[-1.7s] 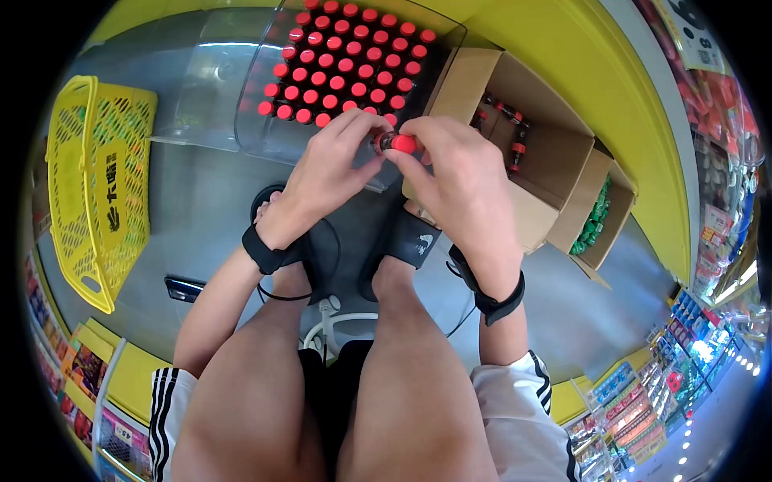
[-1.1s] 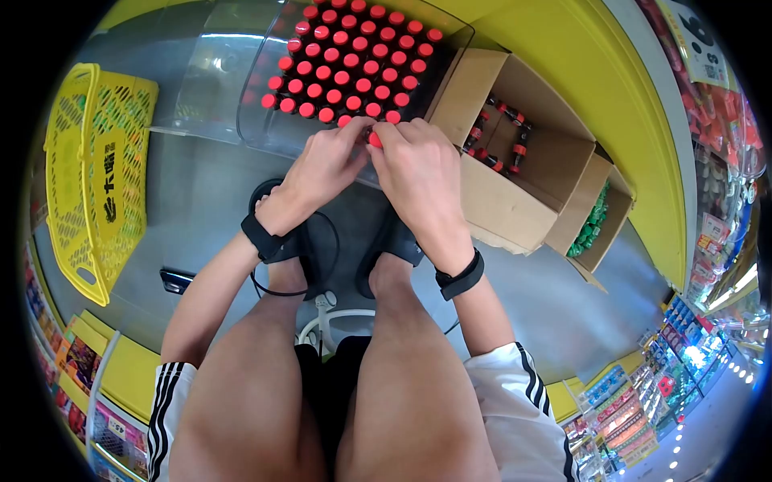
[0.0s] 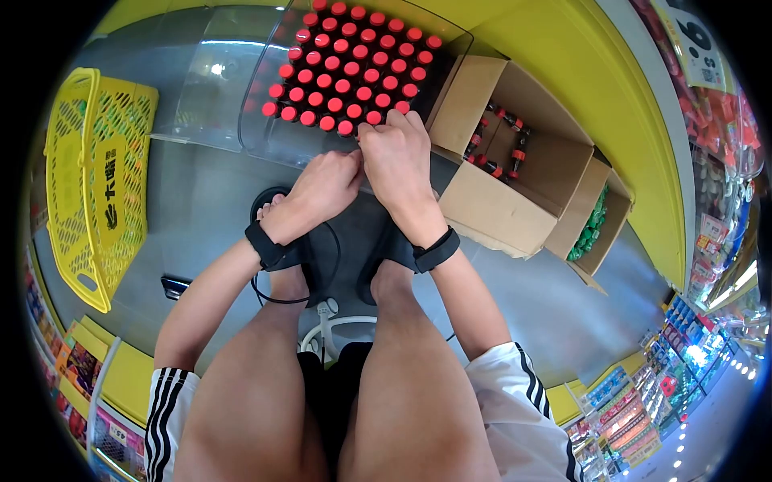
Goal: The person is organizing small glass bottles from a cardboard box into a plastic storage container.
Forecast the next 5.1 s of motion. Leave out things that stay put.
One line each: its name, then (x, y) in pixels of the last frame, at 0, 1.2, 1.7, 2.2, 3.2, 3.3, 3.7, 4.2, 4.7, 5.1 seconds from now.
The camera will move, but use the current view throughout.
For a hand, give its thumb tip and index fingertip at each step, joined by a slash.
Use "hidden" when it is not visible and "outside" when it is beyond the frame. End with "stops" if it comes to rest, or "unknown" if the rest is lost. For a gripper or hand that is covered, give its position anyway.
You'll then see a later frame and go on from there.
left hand: (355, 170)/(350, 165) (363, 167)/(355, 151) (362, 167)/(353, 153) (362, 167)/(352, 151) (362, 167)/(353, 153) (362, 167)/(352, 154) (362, 166)/(353, 150) (361, 167)/(354, 148) (365, 181)/(362, 172) (447, 177)/(446, 170)
right hand: (370, 142)/(370, 137) (371, 141)/(371, 130) (370, 139)/(370, 128) (367, 138)/(372, 129) (368, 141)/(370, 127) (369, 142)/(369, 126) (367, 140)/(369, 127) (364, 136)/(370, 130) (367, 135)/(374, 126) (490, 133)/(491, 133)

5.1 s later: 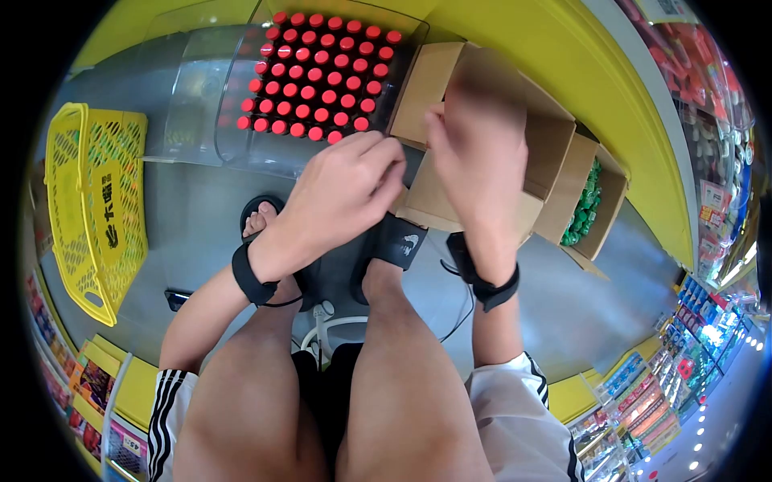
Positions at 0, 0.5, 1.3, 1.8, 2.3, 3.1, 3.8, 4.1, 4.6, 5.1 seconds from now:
small red-capped cola bottle: hidden hidden hidden hidden hidden hidden (504, 151) (493, 150) (461, 118) (443, 101)
left hand: (403, 167)/(402, 160) (473, 132)/(469, 121) (488, 118)/(484, 114) (477, 115)/(476, 113) (472, 122)/(480, 119) (475, 115)/(484, 107) (481, 144)/(491, 136) (483, 137)/(487, 125) (463, 129)/(454, 104) (434, 122)/(438, 85)
right hand: (443, 116)/(446, 117) (503, 118)/(506, 107) (502, 125)/(502, 117) (504, 126)/(503, 123) (502, 129)/(497, 122) (500, 138)/(491, 121) (515, 171)/(515, 148) (498, 176)/(504, 152) (449, 154)/(461, 128) (456, 124)/(468, 96)

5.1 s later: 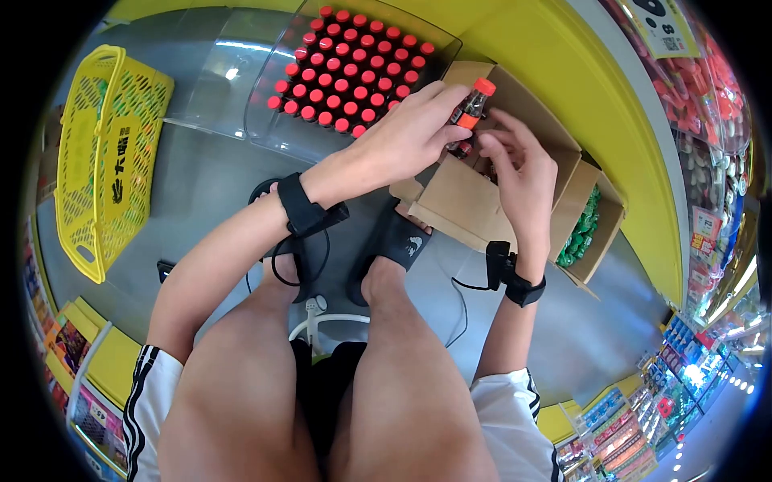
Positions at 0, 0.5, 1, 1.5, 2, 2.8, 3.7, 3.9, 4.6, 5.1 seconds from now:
small red-capped cola bottle: (472, 111) (440, 115) (391, 140) (387, 143) (381, 141) stops
left hand: (461, 128)/(469, 96) (422, 129)/(425, 103) (377, 160)/(385, 127) (375, 181)/(378, 133) (375, 179)/(369, 157) (377, 176)/(367, 156) (374, 173)/(366, 160) (374, 173)/(366, 159) (375, 176)/(366, 156) (382, 170)/(371, 169)
right hand: (481, 132)/(493, 110) (441, 115)/(449, 98) (400, 148)/(405, 133) (399, 148)/(396, 133) (391, 144)/(391, 134) (383, 138)/(381, 129) (380, 135)/(379, 127) stops

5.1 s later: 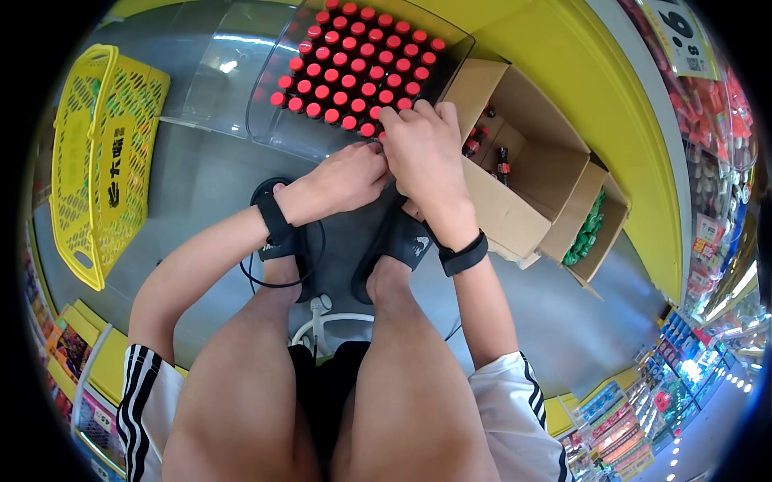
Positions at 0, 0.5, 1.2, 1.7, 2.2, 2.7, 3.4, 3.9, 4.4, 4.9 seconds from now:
small red-capped cola bottle: hidden hidden hidden hidden hidden hidden (506, 168) (521, 163) (474, 156) (345, 122)
left hand: (391, 169)/(379, 168) (468, 175)/(462, 169) (529, 139)/(529, 132) (511, 141)/(509, 133) (504, 148)/(502, 147) (485, 163)/(485, 156) (490, 152)/(489, 152) (482, 155)/(496, 145) (432, 160)/(440, 138) (324, 135)/(327, 110)
right hand: (393, 131)/(393, 122) (497, 133)/(502, 130) (528, 132)/(526, 125) (515, 151)/(516, 143) (512, 168)/(511, 162) (510, 184)/(513, 167) (515, 174)/(503, 158) (529, 175)/(526, 159) (500, 170)/(506, 142) (343, 137)/(347, 113)

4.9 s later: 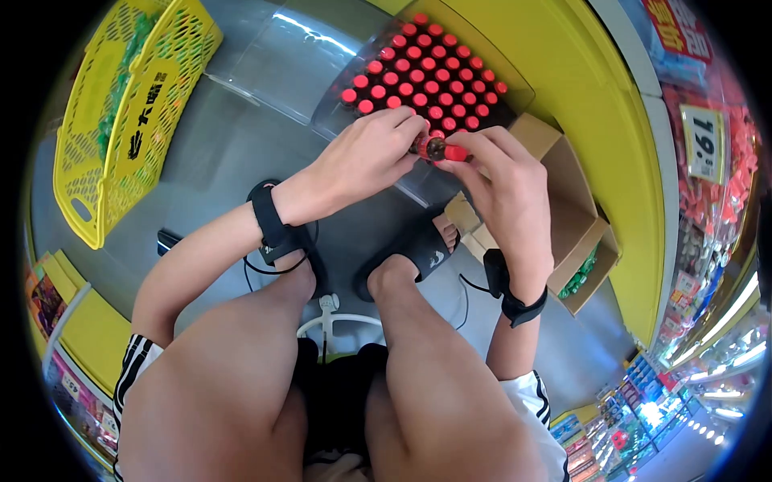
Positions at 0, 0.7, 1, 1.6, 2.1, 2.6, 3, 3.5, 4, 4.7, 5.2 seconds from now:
small red-capped cola bottle: (439, 149) (349, 116) (341, 116) (341, 117) (335, 114) (336, 113) (336, 115) (331, 124) (331, 121) hidden hidden
left hand: (407, 151)/(419, 130) (336, 147)/(344, 114) (339, 164)/(341, 131) (340, 162)/(341, 143) (339, 170)/(341, 154) (339, 167)/(341, 150) (340, 169)/(341, 156) (344, 178)/(351, 162) (348, 174)/(354, 160) (332, 137)/(343, 123) (329, 142)/(339, 130)
right hand: (442, 165)/(453, 145) (359, 122)/(359, 112) (354, 123)/(352, 114) (352, 122)/(353, 115) (352, 120)/(351, 112) (351, 118)/(350, 110) (353, 121)/(350, 114) (348, 129)/(338, 118) (365, 107)/(361, 93) (379, 102)/(378, 77) (377, 102)/(373, 83)

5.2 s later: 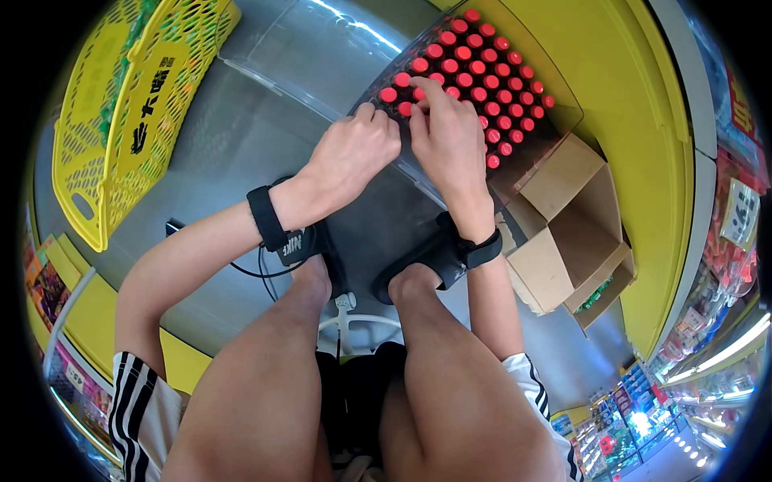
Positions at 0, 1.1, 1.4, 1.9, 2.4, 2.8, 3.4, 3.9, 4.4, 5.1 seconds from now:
left hand: (360, 143)/(371, 130) (388, 162)/(372, 148) (398, 161)/(372, 143) (399, 163)/(376, 141) (409, 173)/(391, 157) (523, 214)/(527, 201) (575, 221)/(577, 219) (552, 204)/(547, 202) (539, 208)/(531, 202) (545, 218)/(538, 212)
right hand: (418, 104)/(414, 83) (391, 120)/(388, 110) (390, 119)/(392, 111) (389, 120)/(392, 113) (423, 121)/(431, 119) (558, 175)/(557, 181) (583, 216)/(582, 204) (557, 200)/(551, 188) (540, 197)/(535, 176) (561, 204)/(557, 195)

